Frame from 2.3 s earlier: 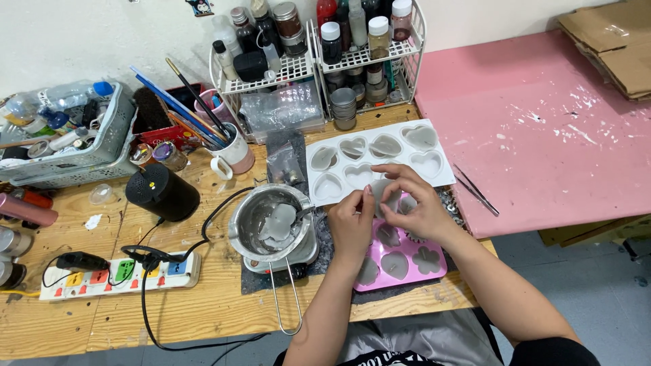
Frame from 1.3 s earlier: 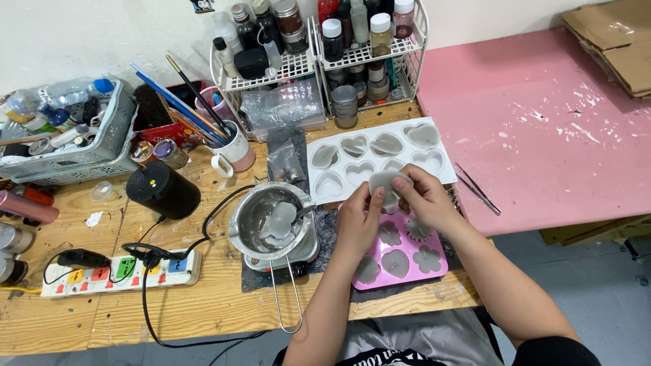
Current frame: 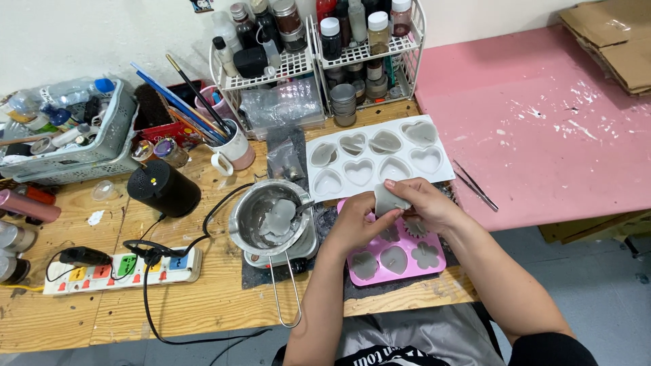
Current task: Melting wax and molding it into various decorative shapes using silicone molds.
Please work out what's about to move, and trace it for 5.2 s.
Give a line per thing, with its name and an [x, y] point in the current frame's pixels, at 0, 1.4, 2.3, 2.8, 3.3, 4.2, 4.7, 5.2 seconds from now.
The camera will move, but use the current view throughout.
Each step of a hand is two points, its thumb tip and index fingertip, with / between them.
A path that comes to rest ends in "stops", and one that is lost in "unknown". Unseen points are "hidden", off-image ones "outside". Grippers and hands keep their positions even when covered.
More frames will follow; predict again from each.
gray wax piece: [390, 200] [397, 200] [379, 183] [382, 180] [378, 175] [357, 192] [383, 184] [384, 182]
left hand: [399, 215]/[393, 209] [391, 206]/[396, 220] [366, 188]/[375, 215] [373, 192]/[389, 203] [374, 193]/[388, 195] [388, 195]/[388, 190] [404, 195]/[400, 189] [403, 197]/[398, 193]
right hand: [391, 183]/[393, 204] [407, 190]/[429, 203] [392, 197]/[391, 205] [396, 190]/[388, 202] [392, 187]/[386, 196] [429, 163]/[422, 162] [474, 202]/[476, 196] [453, 180]/[455, 176]

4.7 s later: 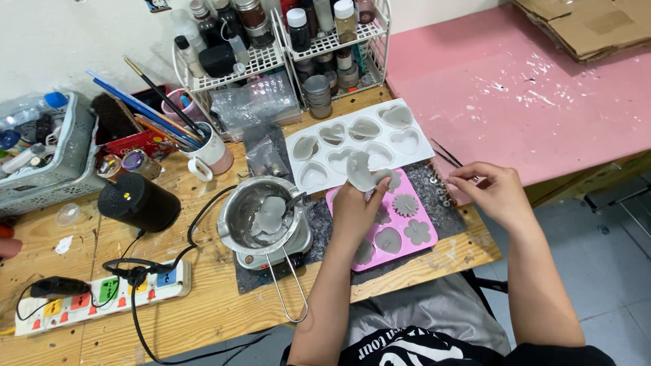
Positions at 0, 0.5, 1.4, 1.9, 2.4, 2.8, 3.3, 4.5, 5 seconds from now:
gray wax piece: [365, 174] [366, 172] [354, 165] [345, 164] [351, 164] [353, 164] [360, 170] [362, 168] [367, 169]
left hand: [387, 182]/[382, 177] [386, 184]/[380, 181] [370, 180]/[364, 178] [360, 177]/[355, 169] [367, 178]/[362, 175] [372, 176]/[368, 178] [370, 173]/[384, 169] [380, 179]/[375, 184] [383, 182]/[379, 191]
right hand: [453, 182]/[454, 175] [430, 163]/[432, 159] [420, 157]/[421, 154] [412, 148]/[412, 144] [428, 157]/[431, 153] [423, 157]/[427, 152] [400, 169]/[400, 164] [426, 157]/[432, 151] [427, 153]/[437, 152]

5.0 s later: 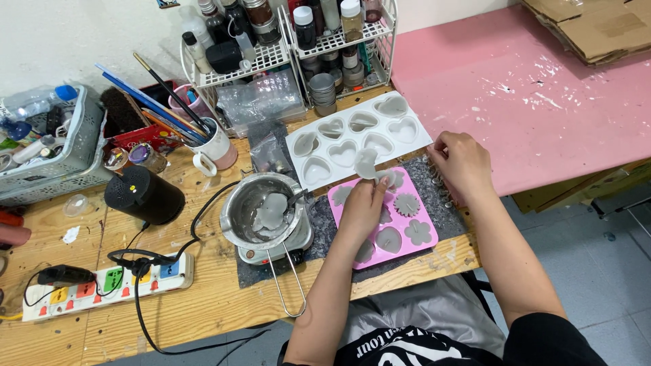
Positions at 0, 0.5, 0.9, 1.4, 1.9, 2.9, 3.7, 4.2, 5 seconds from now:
gray wax piece: [369, 166] [391, 172] [390, 181] [380, 171] [377, 190] [395, 192] [386, 186] [330, 184] [347, 151]
left hand: [385, 179]/[381, 188] [403, 196]/[402, 192] [401, 200]/[382, 175] [386, 185]/[366, 167] [360, 175]/[374, 202] [370, 180]/[378, 207] [358, 181]/[373, 175] [352, 185]/[361, 176] [355, 179]/[371, 179]
right hand: [430, 150]/[440, 150] [394, 171]/[386, 166] [399, 162]/[395, 171] [393, 172]/[385, 178] [398, 192]/[386, 181] [396, 191]/[390, 180] [381, 192]/[387, 185] [316, 184]/[317, 175] [337, 171]/[340, 157]

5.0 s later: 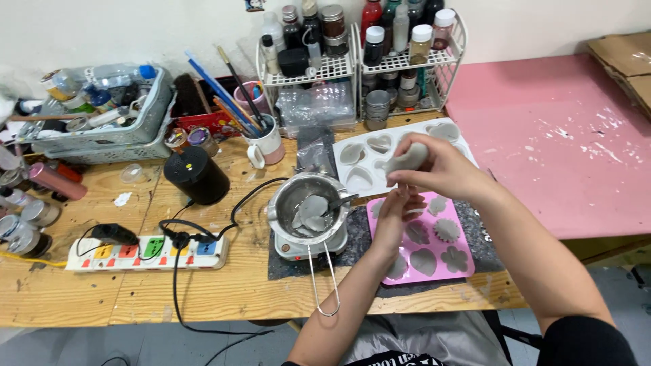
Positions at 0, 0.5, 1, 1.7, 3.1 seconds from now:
gray wax piece: [407, 160] [422, 202] [426, 203] [427, 205] [410, 207]
left hand: [401, 190]/[416, 193] [414, 193]/[416, 204] [417, 197]/[425, 213] [431, 196]/[414, 205] [405, 191]/[411, 215]
right hand: [394, 177]/[398, 165] [428, 191]/[426, 205] [428, 215]/[436, 202] [425, 201]/[425, 220] [458, 195]/[460, 192]

